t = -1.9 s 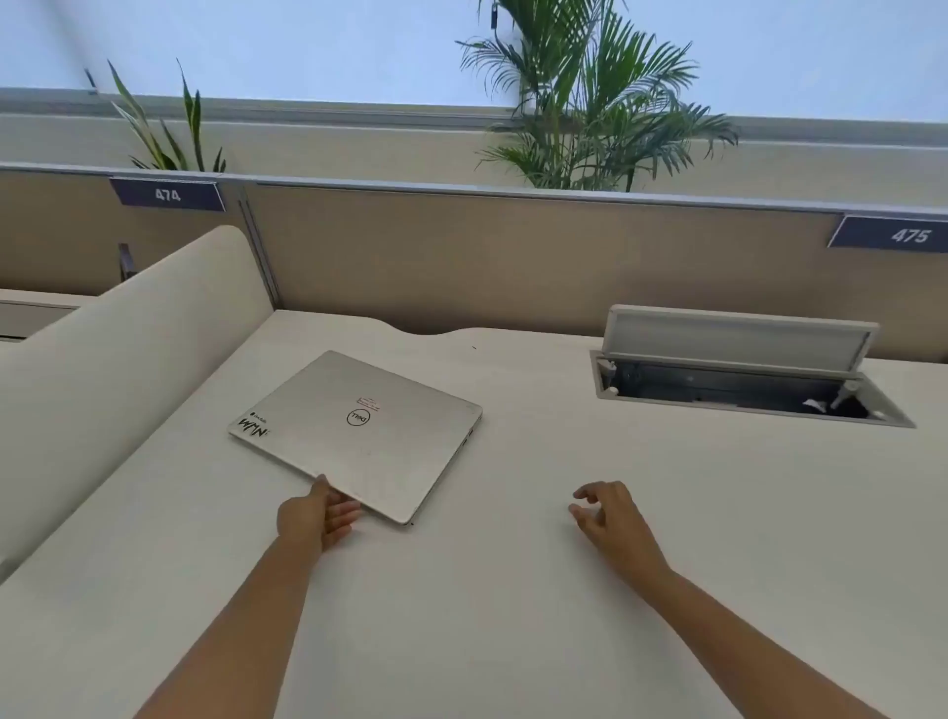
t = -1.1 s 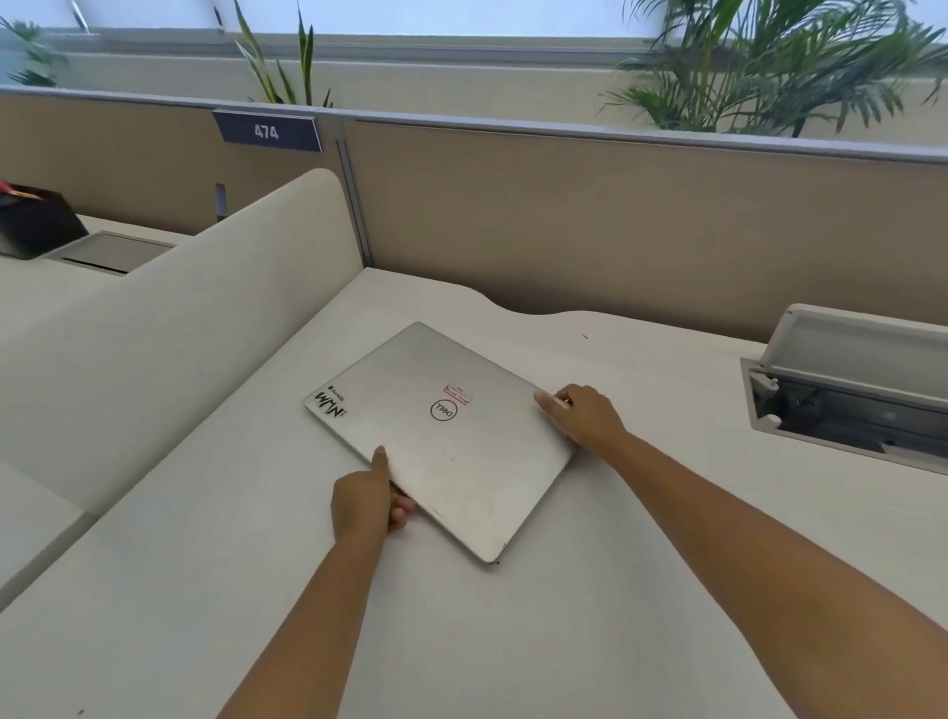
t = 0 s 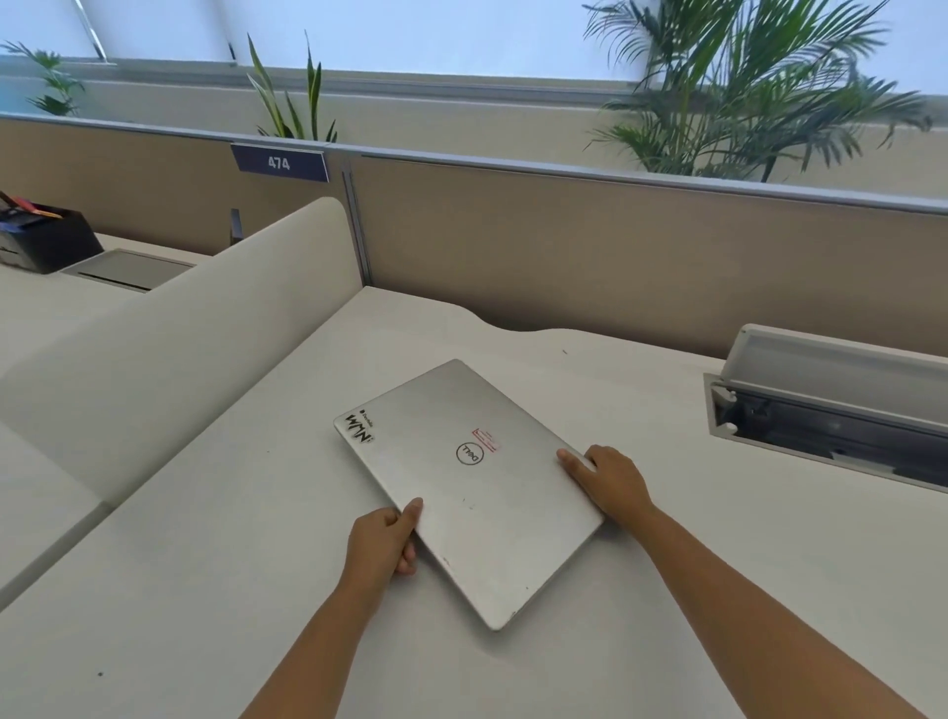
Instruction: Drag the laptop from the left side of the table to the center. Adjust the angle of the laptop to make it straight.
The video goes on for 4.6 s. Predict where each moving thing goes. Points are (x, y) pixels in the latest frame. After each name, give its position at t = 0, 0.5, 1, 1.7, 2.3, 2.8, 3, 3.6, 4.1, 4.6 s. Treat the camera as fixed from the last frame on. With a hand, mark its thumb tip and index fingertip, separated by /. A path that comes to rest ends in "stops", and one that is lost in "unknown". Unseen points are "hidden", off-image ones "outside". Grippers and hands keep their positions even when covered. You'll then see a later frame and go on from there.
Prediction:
silver Dell laptop: (471, 482) (534, 559) (584, 642) (604, 663) stops
left hand: (417, 500)/(401, 539) (478, 598)/(454, 650) (526, 696)/outside outside (546, 717)/outside (542, 709)/outside (539, 708)/outside (442, 603)/(448, 620) (422, 542)/(430, 561) (433, 526)/(433, 562)
right hand: (561, 451)/(589, 479) (654, 534)/(677, 568) (750, 624)/(773, 666) (781, 666)/(811, 709) (784, 661)/(820, 714) (779, 657)/(818, 712) (778, 661)/(775, 673) outside outside outside

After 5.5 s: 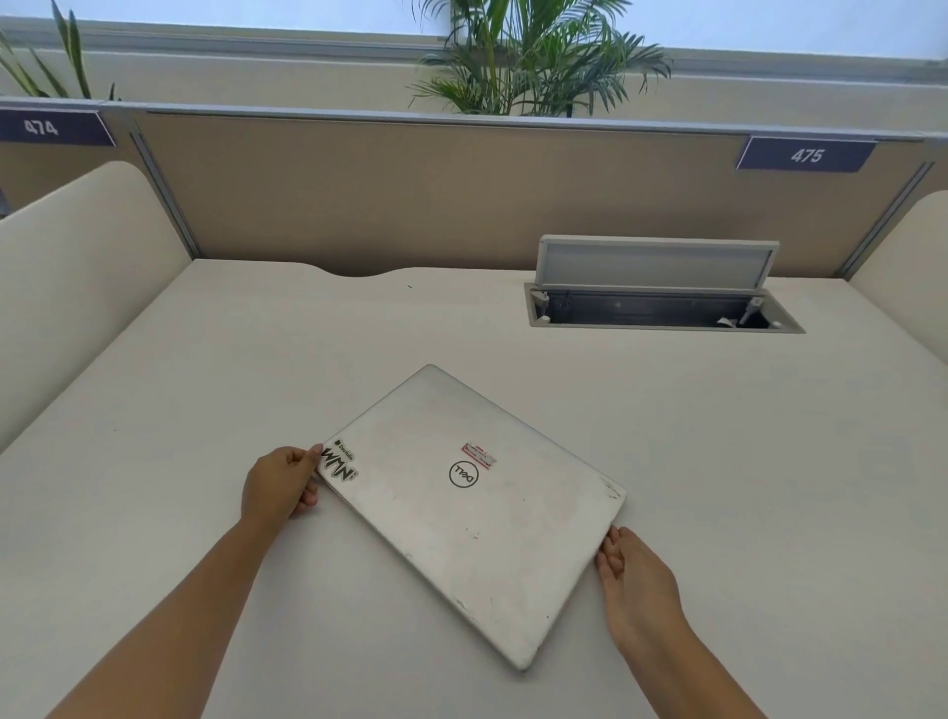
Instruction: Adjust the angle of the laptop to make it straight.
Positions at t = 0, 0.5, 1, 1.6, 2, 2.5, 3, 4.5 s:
silver Dell laptop: (467, 498) (467, 497) (468, 494) (477, 489) (483, 488) (490, 489) (523, 484) (521, 480)
left hand: (318, 445)/(316, 471) (318, 447)/(317, 472) (317, 448)/(315, 476) (322, 461)/(321, 488) (318, 480)/(321, 514) (350, 477)/(346, 531) (409, 527)/(377, 560) (414, 532)/(372, 562)
right hand: (615, 538)/(606, 527) (613, 536)/(609, 533) (595, 525)/(589, 521) (601, 490)/(607, 505) (604, 473)/(616, 483) (607, 456)/(616, 456) (620, 434)/(623, 434) (624, 423)/(621, 434)

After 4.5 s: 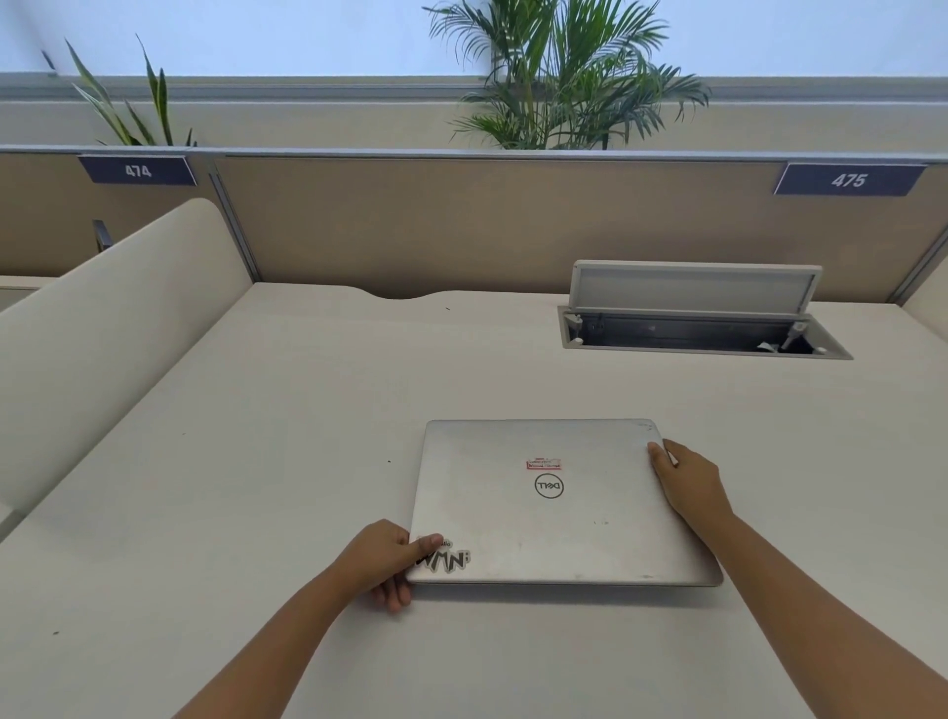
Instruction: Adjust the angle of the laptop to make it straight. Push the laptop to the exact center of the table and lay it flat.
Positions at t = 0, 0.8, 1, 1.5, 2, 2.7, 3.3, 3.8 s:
left hand: (446, 541)/(406, 567) (433, 525)/(410, 570) (433, 526)/(405, 570) (423, 522)/(398, 575) (406, 522)/(399, 576) (404, 517)/(400, 567) (450, 529)/(439, 510) (517, 517)/(508, 470)
right hand: (656, 444)/(654, 456) (653, 446)/(663, 460) (658, 450)/(666, 463) (668, 465)/(674, 467) (678, 480)/(684, 483) (679, 483)/(679, 490) (588, 504)/(576, 458) (564, 504)/(567, 460)

